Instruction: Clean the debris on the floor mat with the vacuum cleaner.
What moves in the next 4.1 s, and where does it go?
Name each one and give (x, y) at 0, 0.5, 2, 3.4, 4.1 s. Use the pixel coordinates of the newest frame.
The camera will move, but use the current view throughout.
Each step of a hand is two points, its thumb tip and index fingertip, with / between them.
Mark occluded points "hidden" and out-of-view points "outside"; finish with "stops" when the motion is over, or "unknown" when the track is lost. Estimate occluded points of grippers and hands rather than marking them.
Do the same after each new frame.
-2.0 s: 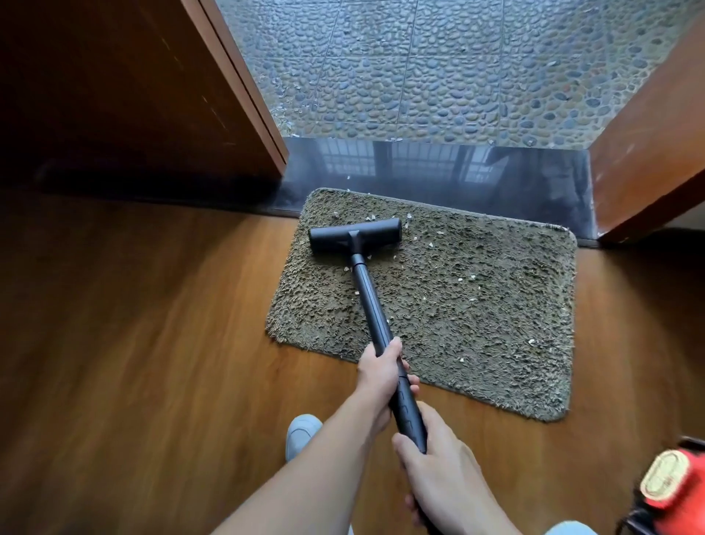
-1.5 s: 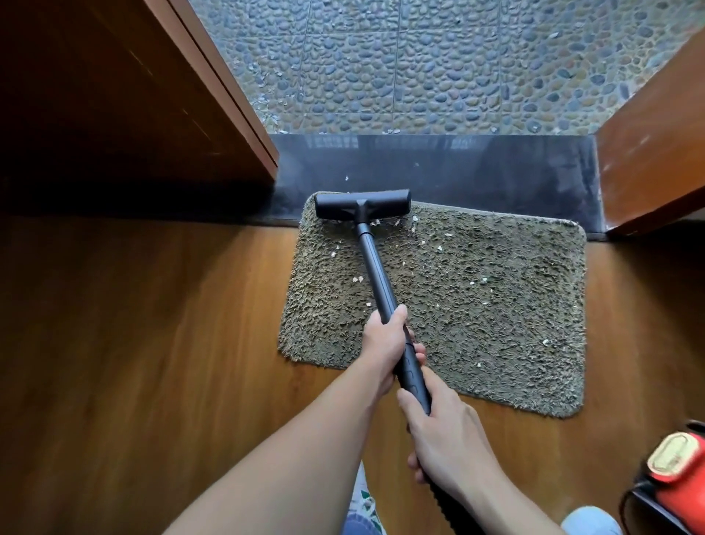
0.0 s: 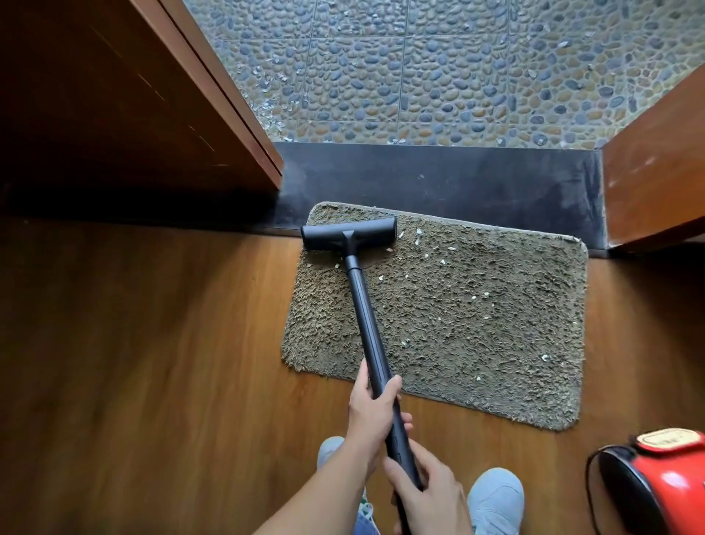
black vacuum wand with floor nozzle: (367, 320) (361, 309) (422, 327) (379, 339) (352, 336)
left hand: (401, 380)/(378, 354) (389, 360)/(370, 332) (440, 382)/(430, 365) (410, 379)/(392, 364) (385, 369)/(376, 359)
right hand: (381, 457)/(390, 424) (366, 431)/(366, 405) (427, 455)/(417, 457) (406, 469)/(403, 479) (373, 453)/(378, 475)

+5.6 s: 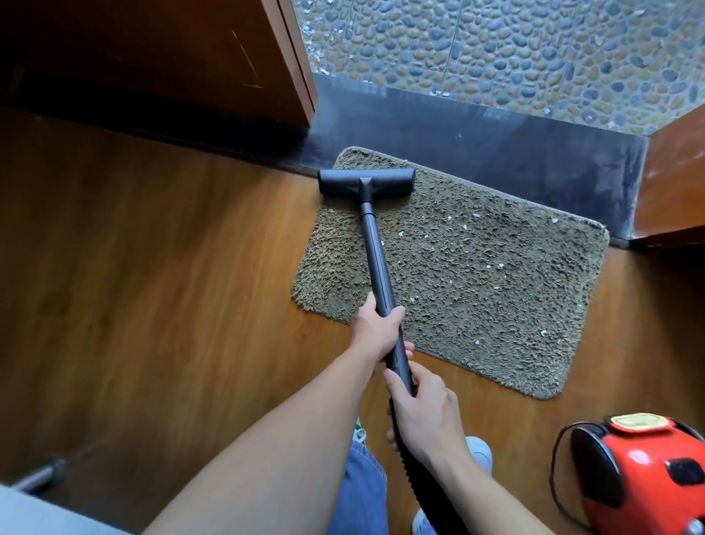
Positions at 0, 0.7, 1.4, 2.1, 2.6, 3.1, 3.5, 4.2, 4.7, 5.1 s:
black vacuum wand with floor nozzle: (379, 270) (425, 319) (386, 253) (387, 340) (359, 322) (340, 291) (389, 342) (392, 298) (392, 290) (410, 349)
left hand: (401, 309)/(378, 293) (451, 371)/(428, 354) (408, 289)/(400, 287) (419, 386)/(412, 384) (388, 360)/(384, 357) (371, 325)/(356, 314) (424, 389)/(406, 373) (419, 341)/(396, 327) (417, 330)/(397, 319) (442, 395)/(428, 386)
right hand: (389, 372)/(388, 387) (440, 449)/(437, 459) (390, 348)/(394, 366) (414, 478)/(409, 464) (378, 446)/(379, 442) (352, 397)/(354, 408) (419, 479)/(413, 484) (411, 412)/(412, 432) (408, 399)/(412, 420) (446, 486)/(443, 500)

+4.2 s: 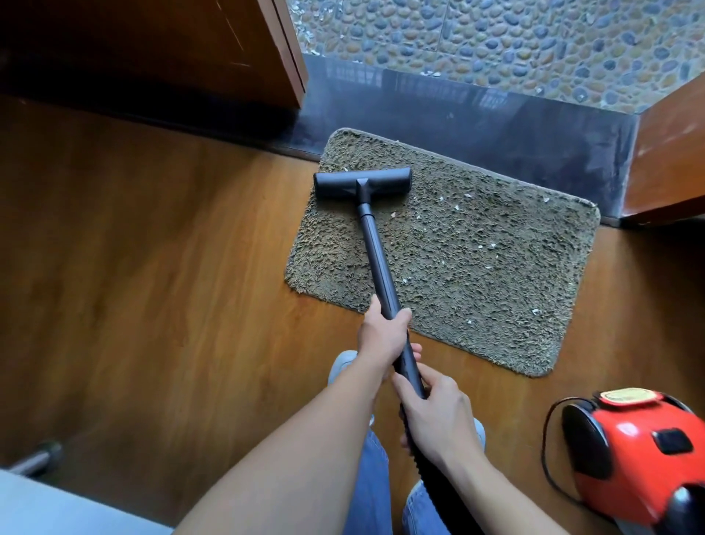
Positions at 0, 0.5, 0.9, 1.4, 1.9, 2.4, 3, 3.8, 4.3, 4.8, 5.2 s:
black vacuum wand with floor nozzle: (380, 270) (380, 262) (398, 320) (359, 273) (338, 238) (370, 294) (356, 234) (387, 315) (394, 323) (365, 255) (351, 227)
left hand: (408, 314)/(386, 302) (406, 303)/(386, 294) (430, 365)/(417, 358) (391, 316)/(374, 306) (366, 280)/(358, 273) (401, 346)/(391, 337) (381, 275)/(369, 270) (415, 359)/(404, 353) (419, 362)/(405, 354) (393, 298)/(379, 289) (376, 265)/(363, 261)
right hand: (398, 378)/(399, 397) (395, 364)/(398, 385) (432, 447)/(429, 461) (384, 382)/(387, 387) (350, 332)/(356, 347) (387, 418)/(381, 409) (359, 326)/(364, 340) (410, 443)/(406, 454) (412, 447)/(413, 468) (376, 367)/(378, 389) (355, 320)/(358, 342)

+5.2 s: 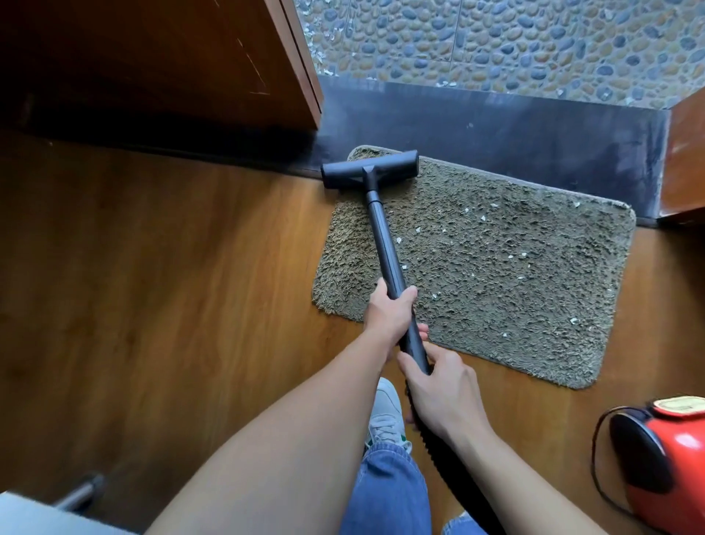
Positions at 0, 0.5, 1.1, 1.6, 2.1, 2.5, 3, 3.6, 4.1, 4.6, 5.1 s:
black vacuum wand with floor nozzle: (388, 255) (391, 292) (457, 413) (436, 374) (428, 361) (457, 411) (451, 383) (441, 343) (459, 402) (461, 349) (467, 336)
left hand: (414, 290)/(398, 285) (418, 328)/(410, 325) (487, 456)/(473, 447) (461, 404)/(437, 390) (455, 391)/(446, 389) (490, 452)/(478, 450) (478, 419)/(447, 398) (473, 382)/(457, 369) (487, 462)/(457, 426) (483, 393)/(474, 383) (484, 370)/(472, 361)
right hand: (403, 354)/(409, 377) (416, 402)/(419, 425) outside (470, 513)/(474, 529) (460, 484)/(463, 506) outside (485, 522)/outside (470, 464)/(474, 477) outside (479, 471)/(488, 501) (484, 448)/(490, 473)

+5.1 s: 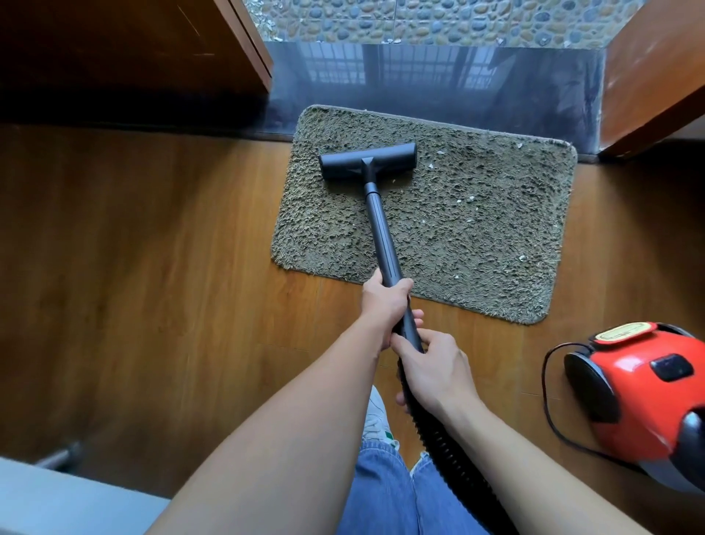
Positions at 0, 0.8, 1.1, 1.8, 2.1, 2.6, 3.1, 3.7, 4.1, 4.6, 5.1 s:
black vacuum wand with floor nozzle: (384, 245) (372, 322) (359, 311) (416, 365) (420, 334) (429, 344) (406, 288) (376, 220) (393, 266) (390, 300) (345, 214)
left hand: (409, 283)/(401, 279) (406, 364)/(396, 356) (396, 349)/(391, 349) (453, 425)/(436, 404) (446, 387)/(432, 376) (463, 404)/(446, 382) (436, 338)/(425, 336) (403, 267)/(387, 262) (426, 314)/(420, 317) (427, 357)/(420, 363) (376, 260)/(369, 261)
right hand: (393, 337)/(400, 361) (393, 444)/(403, 473) (388, 429)/(403, 450) (444, 521)/(443, 526) (437, 470)/(442, 496) (453, 489)/(455, 507) (425, 405)/(434, 429) (382, 313)/(389, 339) (419, 375)/(436, 405) (421, 430)/(430, 450) (354, 307)/(364, 327)

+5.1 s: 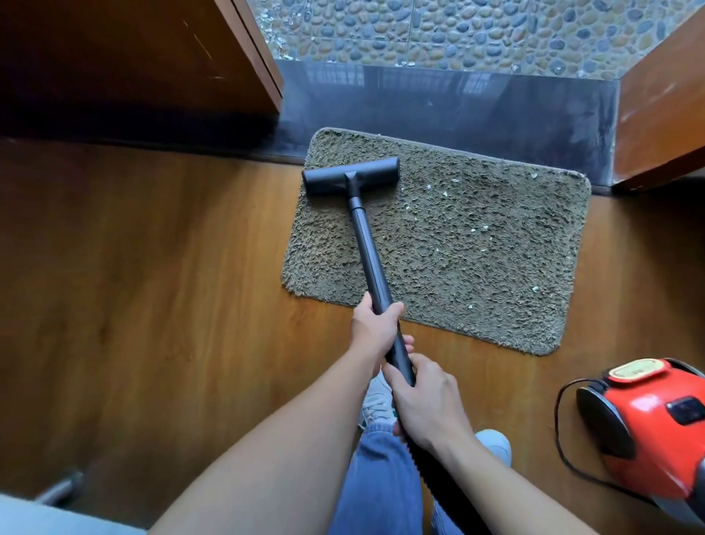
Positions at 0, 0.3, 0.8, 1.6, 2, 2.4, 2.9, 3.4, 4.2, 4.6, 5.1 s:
black vacuum wand with floor nozzle: (371, 260) (384, 265) (468, 337) (439, 253) (464, 316) (475, 336) (458, 283) (471, 337) (471, 273) (474, 250) (475, 325)
left hand: (400, 306)/(392, 305) (410, 316)/(401, 315) (497, 403)/(489, 405) (457, 301)/(449, 302) (486, 371)/(479, 372) (496, 396)/(488, 395) (477, 332)/(470, 333) (492, 391)/(485, 394) (475, 331)/(464, 328) (475, 304)/(468, 301) (482, 381)/(471, 379)
right hand: (385, 363)/(395, 384) (394, 374)/(404, 396) (499, 483)/(497, 490) (450, 354)/(453, 378) (493, 443)/(500, 471) (504, 477)/(514, 503) (482, 395)/(488, 419) (505, 469)/(516, 499) (464, 379)/(460, 398) (465, 348)/(458, 370) (477, 448)/(479, 479)

